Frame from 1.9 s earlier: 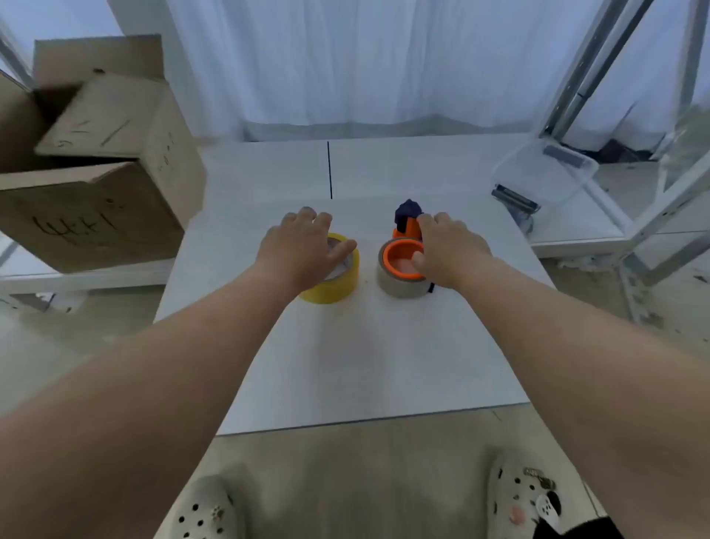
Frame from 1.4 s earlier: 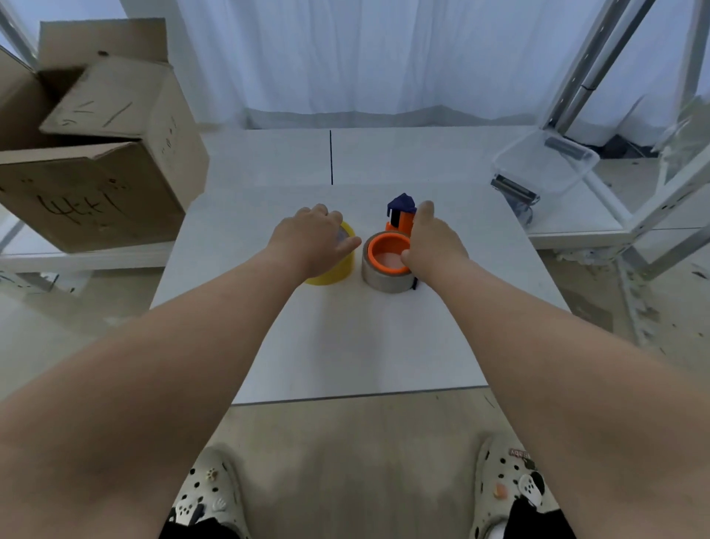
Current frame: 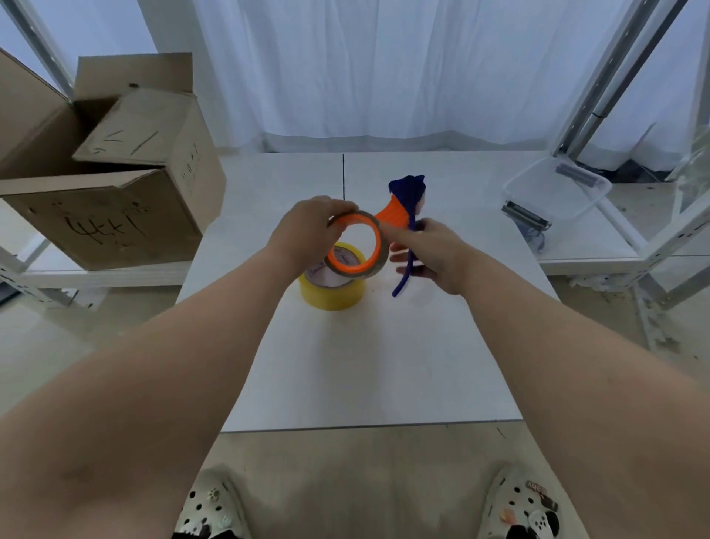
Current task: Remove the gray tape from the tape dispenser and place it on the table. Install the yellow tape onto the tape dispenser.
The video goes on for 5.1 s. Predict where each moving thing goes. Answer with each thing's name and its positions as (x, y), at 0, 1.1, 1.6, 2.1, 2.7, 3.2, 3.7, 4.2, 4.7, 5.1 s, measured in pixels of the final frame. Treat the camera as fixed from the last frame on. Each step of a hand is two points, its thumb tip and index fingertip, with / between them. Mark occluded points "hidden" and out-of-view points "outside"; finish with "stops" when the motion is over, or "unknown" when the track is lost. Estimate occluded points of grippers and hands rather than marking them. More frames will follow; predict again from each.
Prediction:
gray tape roll: (356, 246) (365, 243) (321, 187) (204, 265) (241, 275) stops
orange and blue tape dispenser: (393, 221) (406, 217) (397, 215) (335, 226) (332, 229) (403, 224) (406, 227) (410, 215) (405, 223) (410, 223)
left hand: (345, 216)/(356, 202) (355, 216)/(356, 216) (307, 173)/(308, 195) (203, 264)/(205, 267) (246, 256)/(237, 244) (348, 278)/(328, 223) (360, 295)/(325, 227) (363, 228)/(357, 219) (348, 220)/(356, 212) (358, 247)/(328, 214)
right hand: (376, 231)/(392, 232) (386, 206)/(409, 197) (391, 193)/(415, 185) (329, 197)/(351, 194) (324, 203)/(338, 201) (405, 206)/(410, 207) (408, 206)/(417, 214) (408, 211)/(416, 198) (393, 215)/(398, 222) (397, 223)/(402, 226)

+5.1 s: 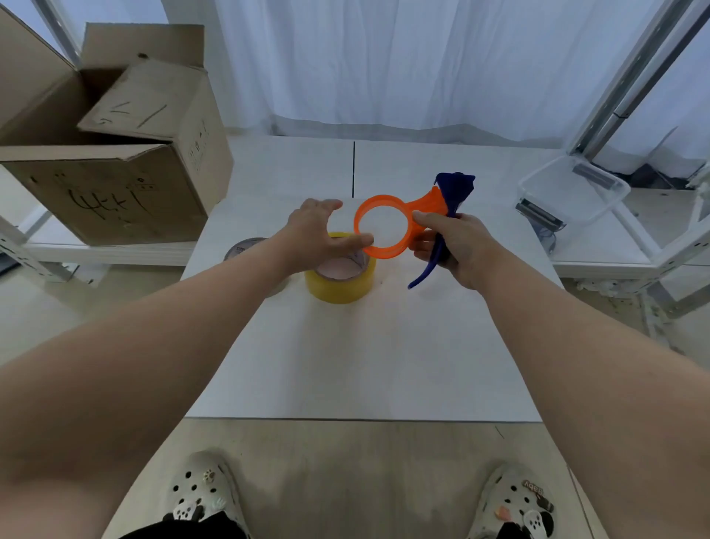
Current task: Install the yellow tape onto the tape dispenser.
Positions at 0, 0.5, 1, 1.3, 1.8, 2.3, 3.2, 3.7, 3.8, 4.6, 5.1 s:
yellow tape roll: (339, 270) (345, 269) (383, 206) (387, 205) (390, 218) (383, 225) (381, 249) (384, 236) (382, 235) (382, 231) (392, 221)
orange and blue tape dispenser: (425, 216) (446, 228) (448, 220) (438, 205) (438, 206) (428, 208) (418, 217) (424, 210) (422, 208) (412, 195) (434, 184)
left hand: (370, 237)/(339, 201) (366, 291)/(339, 224) (393, 247)/(376, 161) (396, 252)/(374, 159) (392, 264)/(381, 164) (394, 247)/(376, 172) (374, 194)/(383, 198) (372, 198)/(371, 184) (369, 196)/(365, 183) (380, 181)/(369, 196) (379, 186)/(388, 192)
right hand: (411, 215)/(416, 218) (438, 222)/(452, 222) (432, 219)/(451, 220) (419, 205)/(427, 209) (432, 188)/(429, 201) (398, 220)/(413, 202) (403, 234)/(405, 206) (408, 217)/(419, 204) (406, 214)/(419, 202) (400, 213)/(415, 183) (434, 176)/(429, 179)

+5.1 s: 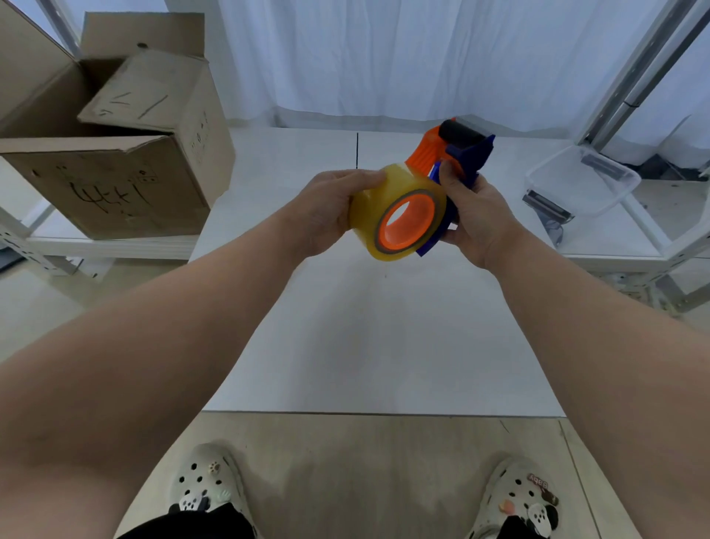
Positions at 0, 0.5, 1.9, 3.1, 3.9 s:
yellow tape roll: (397, 212) (379, 235) (389, 239) stops
orange and blue tape dispenser: (440, 173) (415, 194) (416, 203) (411, 217) (427, 216)
left hand: (384, 176)/(394, 182) (391, 178)/(369, 186) (380, 204)/(372, 201) (359, 219)/(365, 218) (373, 229)/(366, 224)
right hand: (441, 165)/(435, 168) (402, 195)/(420, 169) (426, 210)/(438, 183) (395, 242)/(421, 203) (415, 252)/(427, 206)

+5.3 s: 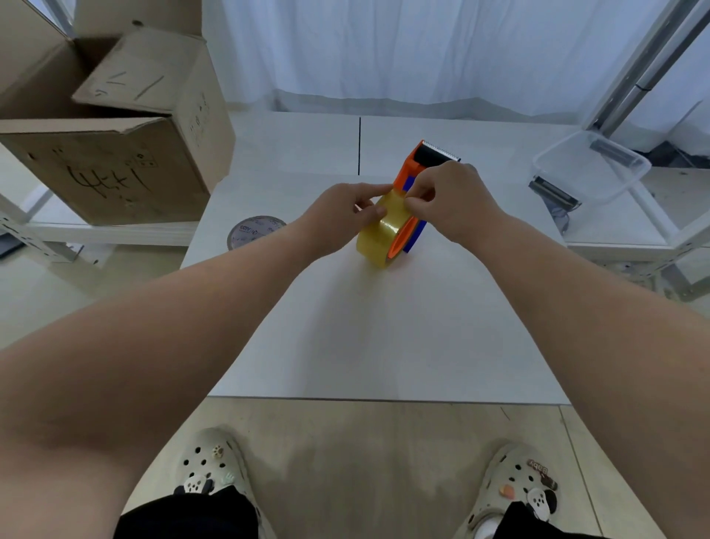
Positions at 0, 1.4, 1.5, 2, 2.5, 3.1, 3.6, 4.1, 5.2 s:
yellow tape roll: (385, 230) (364, 245) (362, 245) (377, 223) (367, 221) (367, 222) (366, 232) (376, 234) (372, 230)
orange and blue tape dispenser: (416, 188) (401, 205) (402, 205) (417, 204) (408, 206) (413, 209) (411, 206) (418, 203) (411, 197)
left hand: (383, 202)/(391, 184) (386, 228)/(386, 211) (386, 234)/(381, 217) (369, 207)/(373, 174) (368, 190)/(342, 175) (362, 188)/(359, 176) (360, 209)/(358, 217) (358, 215)/(362, 224) (340, 215)/(354, 219)
right hand: (410, 193)/(406, 198) (394, 215)/(430, 167) (391, 222)/(413, 182) (407, 226)/(427, 185) (393, 230)/(414, 192) (405, 237)/(419, 197) (414, 235)/(414, 186) (424, 226)/(424, 198) (412, 219)/(418, 197)

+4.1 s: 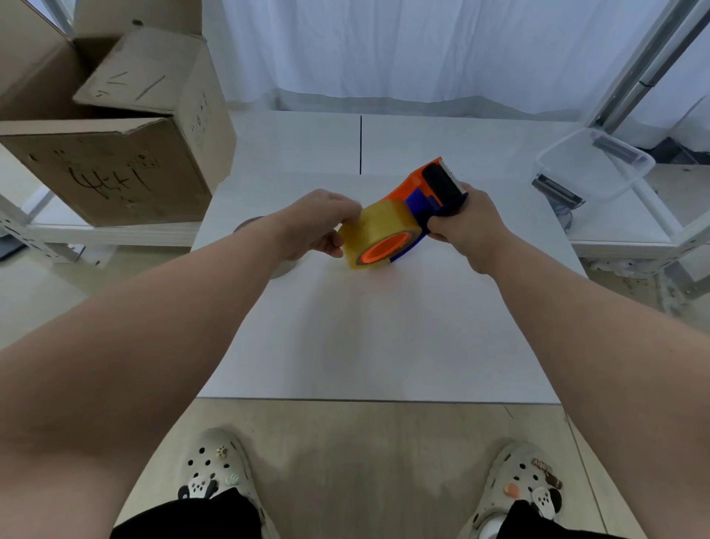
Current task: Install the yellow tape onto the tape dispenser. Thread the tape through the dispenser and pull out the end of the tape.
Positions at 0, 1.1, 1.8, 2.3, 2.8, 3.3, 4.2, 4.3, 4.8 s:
orange and blue tape dispenser: (422, 202) (415, 196) (423, 198) (419, 190) (394, 219) (389, 215) stops
left hand: (362, 215)/(366, 224) (344, 215)/(358, 219) (356, 200)/(359, 208) (374, 209)/(376, 210) (371, 205)/(375, 204) (378, 209)/(379, 207) (382, 209)/(381, 206) stops
right hand: (428, 225)/(428, 197) (416, 219)/(421, 197) (422, 221)/(432, 195) (450, 190)/(490, 146) (384, 212)/(385, 180) (376, 221)/(386, 186) (377, 218)/(388, 182) (376, 218)/(387, 184) (379, 221)/(392, 178)

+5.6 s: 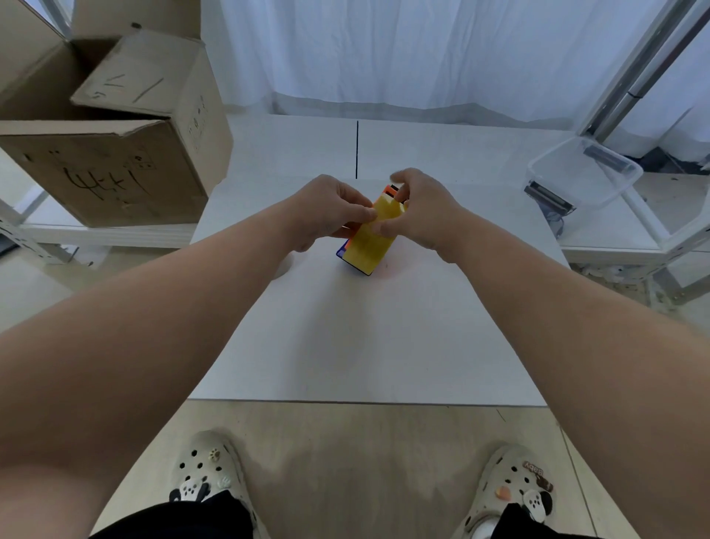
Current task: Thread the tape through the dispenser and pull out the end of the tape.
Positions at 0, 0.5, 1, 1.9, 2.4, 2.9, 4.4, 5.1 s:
yellow tape roll: (373, 235) (378, 235) (380, 236) (374, 236) (367, 237) (366, 245) (384, 240) (349, 221)
orange and blue tape dispenser: (387, 207) (391, 208) (390, 209) (392, 210) (385, 242) (391, 220) (427, 199) (448, 191)
left hand: (376, 214)/(374, 210) (378, 215)/(379, 211) (381, 217)/(381, 214) (373, 214)/(375, 211) (367, 210)/(370, 208) (378, 212)/(378, 209) (383, 215)/(373, 200) (355, 192)/(334, 202)
right hand: (371, 224)/(385, 183) (395, 202)/(395, 178) (397, 198)/(396, 198) (393, 198)/(391, 203) (406, 201)/(391, 193) (411, 204)/(406, 170) (407, 210)/(412, 179) (425, 195)/(465, 171)

